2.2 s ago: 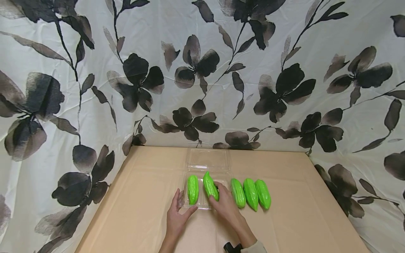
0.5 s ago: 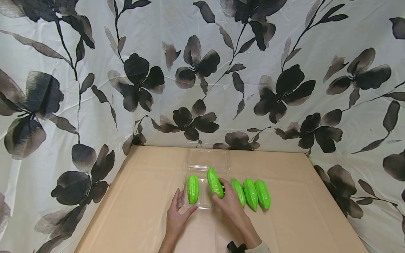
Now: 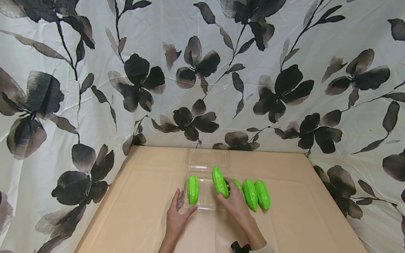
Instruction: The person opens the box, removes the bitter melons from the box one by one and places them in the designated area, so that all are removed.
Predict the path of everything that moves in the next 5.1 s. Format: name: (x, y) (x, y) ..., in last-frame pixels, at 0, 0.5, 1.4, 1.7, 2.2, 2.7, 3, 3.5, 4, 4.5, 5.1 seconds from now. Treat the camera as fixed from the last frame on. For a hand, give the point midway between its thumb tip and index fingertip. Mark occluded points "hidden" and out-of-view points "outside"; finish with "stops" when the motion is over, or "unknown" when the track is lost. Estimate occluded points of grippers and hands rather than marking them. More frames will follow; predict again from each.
green bitter melon: (220, 181) (224, 182) (233, 178) (232, 180) (230, 181) (230, 178) (227, 178) (223, 177) (221, 178) (220, 179) (217, 185)
right hand: (221, 187) (226, 187) (235, 184) (234, 185) (233, 185) (232, 183) (230, 183) (226, 183) (223, 184) (222, 186) (219, 190)

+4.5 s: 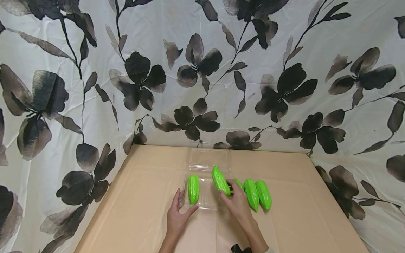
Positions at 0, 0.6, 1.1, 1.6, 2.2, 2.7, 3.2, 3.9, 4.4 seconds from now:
green bitter melon: (220, 181) (217, 186) (214, 187) (218, 184) (226, 179) (236, 179) (245, 178) (257, 178) (267, 178)
right hand: (222, 187) (219, 192) (216, 192) (221, 189) (229, 186) (239, 185) (248, 185) (261, 185) (271, 185)

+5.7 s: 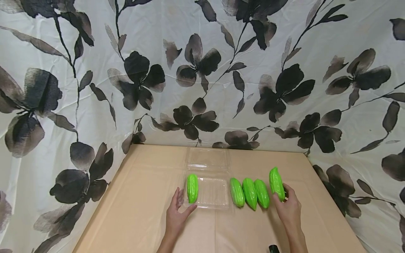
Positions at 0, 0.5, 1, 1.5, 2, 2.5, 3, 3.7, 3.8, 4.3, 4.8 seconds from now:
green bitter melon: (277, 184) (276, 186) (274, 189) (275, 190) (274, 191) (275, 189) (275, 189) (274, 192) (274, 192) (274, 192) (273, 188)

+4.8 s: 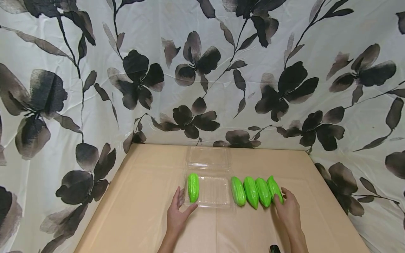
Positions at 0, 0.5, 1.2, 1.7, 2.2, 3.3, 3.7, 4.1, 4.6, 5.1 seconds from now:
right hand: (280, 193) (279, 195) (278, 198) (279, 194) (273, 189) (256, 186) (253, 186) (252, 188) (248, 192) (247, 192)

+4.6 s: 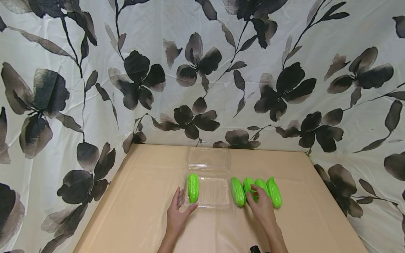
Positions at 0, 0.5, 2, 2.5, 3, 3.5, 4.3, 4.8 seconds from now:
right hand: (249, 190) (247, 191) (227, 186) (222, 185) (218, 187) (217, 189) (215, 191) (208, 189)

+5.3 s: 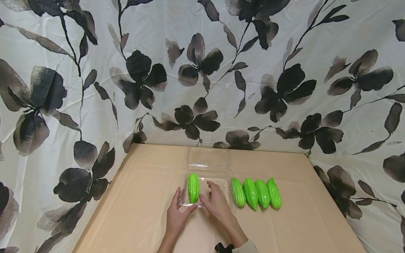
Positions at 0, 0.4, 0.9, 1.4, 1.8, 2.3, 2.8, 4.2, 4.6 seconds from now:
green bitter melon: (194, 188) (194, 188) (194, 188) (194, 188) (194, 188) (193, 187) (193, 187) (201, 183) (204, 182)
right hand: (202, 189) (200, 190) (198, 189) (194, 189) (192, 189) (192, 189) (192, 188) (202, 186) (204, 185)

